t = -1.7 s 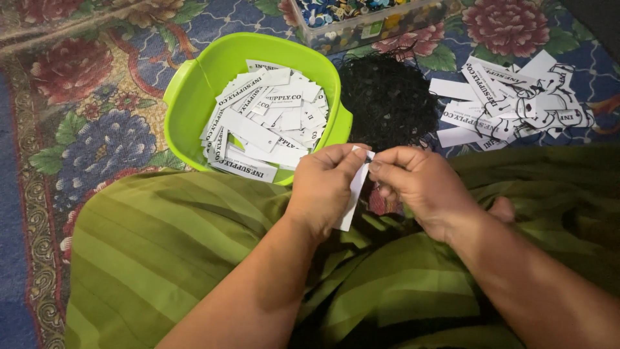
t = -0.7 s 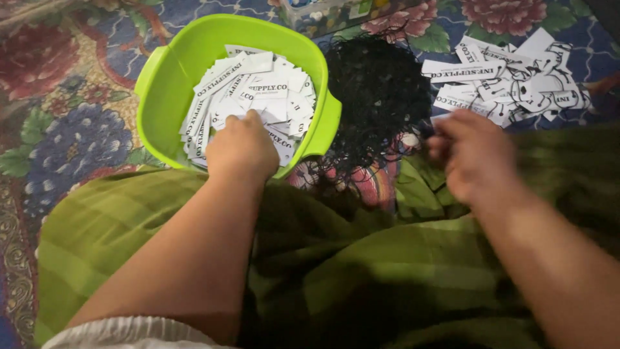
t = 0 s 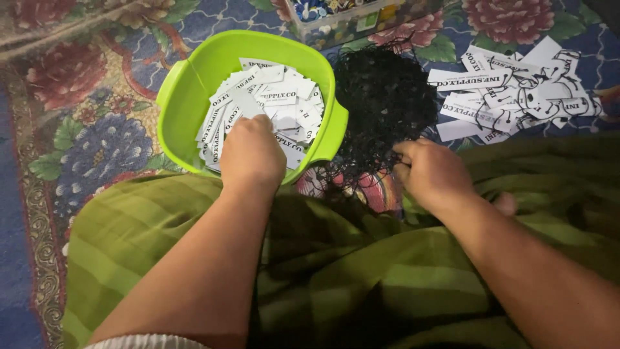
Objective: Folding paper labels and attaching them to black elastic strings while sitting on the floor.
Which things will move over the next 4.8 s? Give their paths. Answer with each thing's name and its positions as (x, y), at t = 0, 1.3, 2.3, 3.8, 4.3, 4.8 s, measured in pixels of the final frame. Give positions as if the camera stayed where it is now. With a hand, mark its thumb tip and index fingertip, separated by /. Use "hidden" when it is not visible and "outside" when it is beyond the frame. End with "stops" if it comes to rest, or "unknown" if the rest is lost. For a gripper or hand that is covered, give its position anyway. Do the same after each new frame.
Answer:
white printed paper label: hidden hidden hidden (379, 176) (395, 199) (382, 195)
left hand: (263, 141)/(267, 136) (268, 140)/(276, 135) (267, 130)/(277, 126) (363, 148)/(359, 156) (388, 162)/(384, 172) (374, 159)/(370, 170)
right hand: (401, 170)/(396, 157) (390, 177)/(383, 168) (385, 160)/(380, 159) (438, 125)/(432, 118) (381, 147)/(361, 161) (386, 175)/(384, 181)

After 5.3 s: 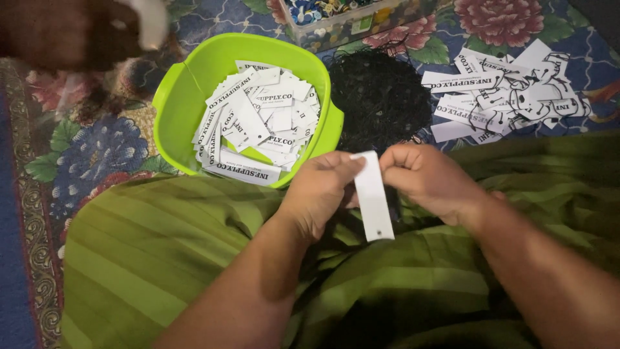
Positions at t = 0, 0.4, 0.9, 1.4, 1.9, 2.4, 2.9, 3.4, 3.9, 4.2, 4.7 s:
white printed paper label: (373, 196) (361, 169) (365, 170) (362, 170) (363, 170) (361, 170) (362, 171) (359, 164) (357, 154) (378, 173) (373, 189)
black elastic string: hidden (370, 179) (369, 181) (366, 180) (368, 182) (366, 182) (366, 183) (372, 176) (383, 160) (385, 167) (374, 184)
left hand: (363, 160)/(365, 168) (344, 153)/(342, 153) (356, 160)/(353, 155) (364, 176)/(361, 175) (364, 181)/(361, 177) (364, 181)/(359, 177) (365, 179)/(360, 179) (355, 163)/(355, 171) (342, 153)/(344, 149) (366, 143)/(388, 191) (378, 206)/(375, 199)
right hand: (385, 177)/(381, 181) (380, 184)/(372, 187) (378, 187)/(371, 187) (375, 187)/(366, 186) (376, 190)/(367, 190) (375, 191)/(366, 191) (373, 191)/(367, 193) (380, 182)/(374, 183) (392, 164)/(384, 162) (397, 167)/(387, 163) (383, 188)/(376, 191)

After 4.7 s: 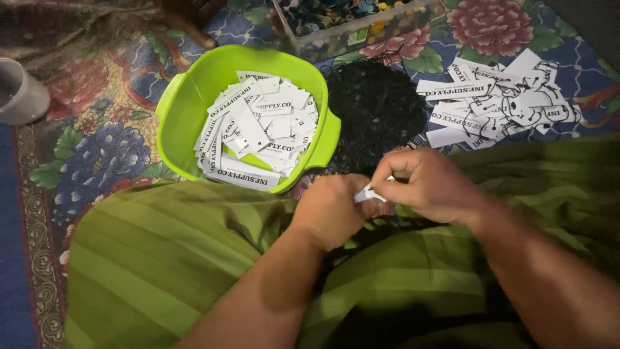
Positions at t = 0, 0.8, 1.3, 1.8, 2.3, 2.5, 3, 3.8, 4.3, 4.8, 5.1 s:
white printed paper label: (370, 193) (367, 202) (378, 199) (383, 202) (376, 197) (369, 203) (351, 188) (352, 189) (357, 179) (353, 188) (354, 187)
black elastic string: (371, 187) (364, 167) (364, 170) (359, 166) (355, 162) (361, 162) stops
left hand: (375, 209)/(372, 202) (350, 162)/(364, 174) (348, 163)/(363, 171) (356, 173)/(360, 180) (363, 170)/(353, 154) (372, 180)/(370, 178) (352, 157)/(357, 167) (350, 158)/(363, 166) (357, 155)/(363, 172) (364, 161)/(369, 176) (352, 154)/(360, 171)
right hand: (380, 192)/(373, 194) (376, 170)/(375, 178) (373, 169)/(371, 178) (364, 180)/(354, 168) (375, 166)/(362, 159) (369, 166)/(361, 167) (373, 175)/(363, 168) (375, 173)/(371, 179) (372, 175)/(365, 177) (366, 176)/(361, 179) (374, 170)/(370, 172)

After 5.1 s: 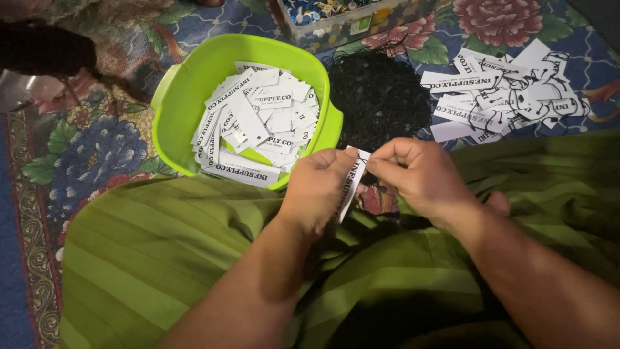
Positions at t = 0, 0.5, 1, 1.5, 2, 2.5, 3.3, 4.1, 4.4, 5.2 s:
white printed paper label: (353, 184) (347, 195) (348, 188) (348, 187) (348, 185) (348, 186) (343, 209) (485, 90) (514, 118) (514, 118)
black elastic string: (363, 160) (360, 158) (357, 157) (359, 159) (360, 160) (358, 159) hidden (528, 85) hidden hidden
left hand: (351, 151)/(359, 168) (359, 157)/(365, 169) (340, 147)/(353, 157) (373, 160)/(371, 172) (353, 152)/(356, 164) (345, 149)/(356, 158) (362, 163)/(367, 173) (329, 140)/(334, 139) (285, 129)/(286, 114) (252, 159)/(249, 166)
right hand: (373, 167)/(369, 168) (369, 174)/(362, 171) (375, 164)/(366, 163) (368, 166)/(363, 169) (370, 168)/(363, 169) (368, 167)/(364, 167) (368, 173)/(367, 171) (525, 105)/(532, 109) (453, 123)/(452, 111) (387, 146)/(386, 144)

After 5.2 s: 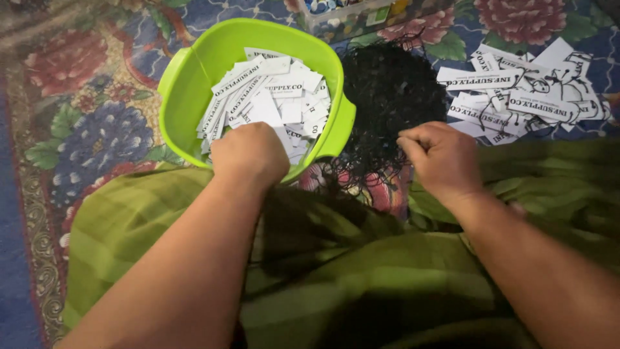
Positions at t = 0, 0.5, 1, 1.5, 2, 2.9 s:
white printed paper label: hidden hidden (379, 189) (355, 168) (365, 152) (381, 185)
black elastic string: hidden hidden hidden hidden (421, 170) (448, 144)
left hand: (266, 150)/(262, 157) (275, 123)/(277, 120) (387, 172)/(399, 167) (344, 147)/(354, 152) (359, 135)/(360, 145) (393, 181)/(370, 146)
right hand: (402, 142)/(401, 139) (413, 142)/(405, 154) (390, 171)/(376, 168) (418, 166)/(416, 159) (433, 179)/(426, 174) (475, 132)/(469, 117)

